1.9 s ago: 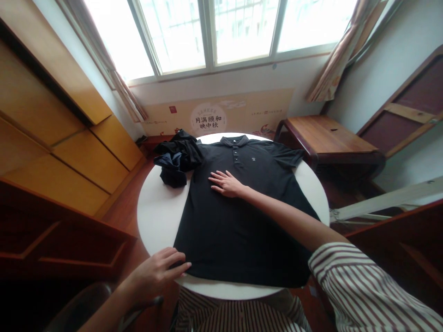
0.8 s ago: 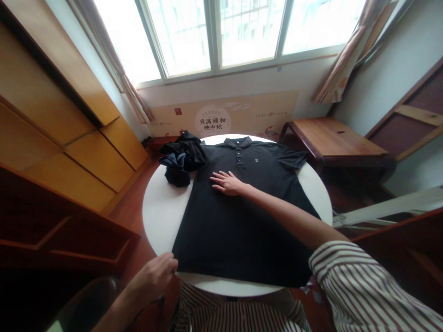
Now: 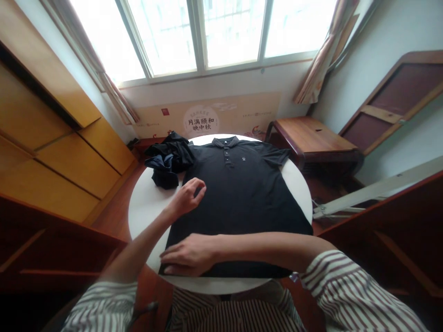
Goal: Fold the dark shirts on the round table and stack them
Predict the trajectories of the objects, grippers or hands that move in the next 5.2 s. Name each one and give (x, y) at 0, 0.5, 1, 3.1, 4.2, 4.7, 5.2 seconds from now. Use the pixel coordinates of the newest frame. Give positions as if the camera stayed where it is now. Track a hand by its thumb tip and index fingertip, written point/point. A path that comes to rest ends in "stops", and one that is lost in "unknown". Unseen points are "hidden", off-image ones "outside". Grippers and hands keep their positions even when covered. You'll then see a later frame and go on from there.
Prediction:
left hand: (203, 189)/(203, 189) (211, 180)/(210, 170) (211, 179)/(210, 170) (236, 287)/(229, 282) (186, 254)/(193, 230) (179, 235)/(179, 222) (220, 193)/(220, 186)
right hand: (171, 272)/(169, 262) (239, 187)/(237, 178) (285, 196)/(293, 196) (282, 149)/(289, 148) (275, 274)/(273, 238) (310, 217)/(318, 208) (276, 151)/(281, 153)

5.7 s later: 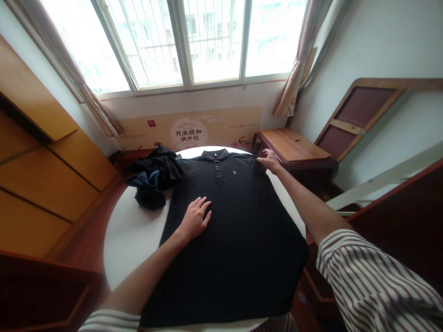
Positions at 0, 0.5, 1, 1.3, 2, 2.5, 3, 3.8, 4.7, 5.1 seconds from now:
left hand: (211, 212)/(211, 202) (211, 213)/(211, 203) (211, 213)/(211, 203) (198, 182)/(200, 182) (173, 165)/(166, 161) (204, 180)/(200, 180) (198, 170)/(192, 170) unknown
right hand: (257, 161)/(258, 158) (236, 165)/(243, 161) (220, 181)/(223, 172) (213, 191)/(214, 181) unknown

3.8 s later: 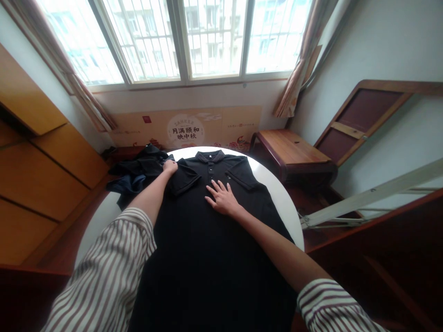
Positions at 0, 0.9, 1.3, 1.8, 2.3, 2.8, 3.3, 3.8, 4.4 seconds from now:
black polo shirt: hidden (211, 231) (213, 237) (213, 238) (212, 246) stops
right hand: (205, 198)/(206, 186) (205, 198)/(207, 186) (216, 223)/(212, 212) outside/(257, 312) outside/(201, 316) outside/(264, 318) outside/(291, 302) (329, 328)/(302, 303) (288, 322)/(287, 292)

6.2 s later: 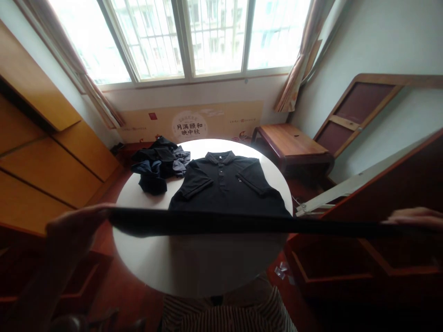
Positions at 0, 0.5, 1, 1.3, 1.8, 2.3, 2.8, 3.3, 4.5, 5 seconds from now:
black polo shirt: (227, 186) (229, 177) (227, 178) (227, 177) (226, 175) (229, 191) (227, 195) stops

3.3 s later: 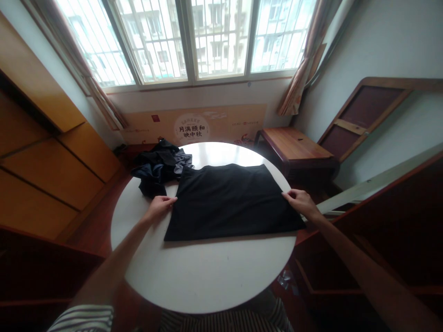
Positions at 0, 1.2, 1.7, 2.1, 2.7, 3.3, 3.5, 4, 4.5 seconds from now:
black polo shirt: (230, 201) (229, 200) (229, 201) (229, 207) (228, 212) (229, 217) stops
left hand: (179, 199)/(175, 205) (208, 222)/(215, 205) (171, 237)/(188, 231) (162, 251)/(177, 245) (163, 248)/(177, 242) (159, 262)/(169, 256) (168, 231)/(173, 228) (193, 189)/(194, 180) (189, 197)/(191, 189)
right hand: (282, 194)/(285, 200) (240, 216)/(233, 200) (282, 228)/(264, 218) (304, 231)/(282, 225) (299, 237)/(279, 232) (302, 247)/(285, 241) (283, 240)/(273, 232) (225, 195)/(222, 184) (259, 196)/(263, 184)

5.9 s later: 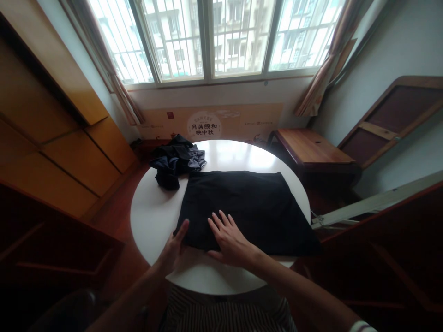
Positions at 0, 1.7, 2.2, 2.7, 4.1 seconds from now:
black polo shirt: (239, 211) (260, 210) (268, 212) (268, 213) (239, 200)
left hand: (186, 221)/(195, 219) (233, 167)/(231, 171) (260, 160)/(257, 160) (261, 168)/(262, 163) (219, 168)/(215, 160)
right hand: (208, 253)/(207, 219) (278, 209)/(274, 204) (296, 239)/(296, 226) (307, 224)/(309, 216) (266, 215)/(268, 207)

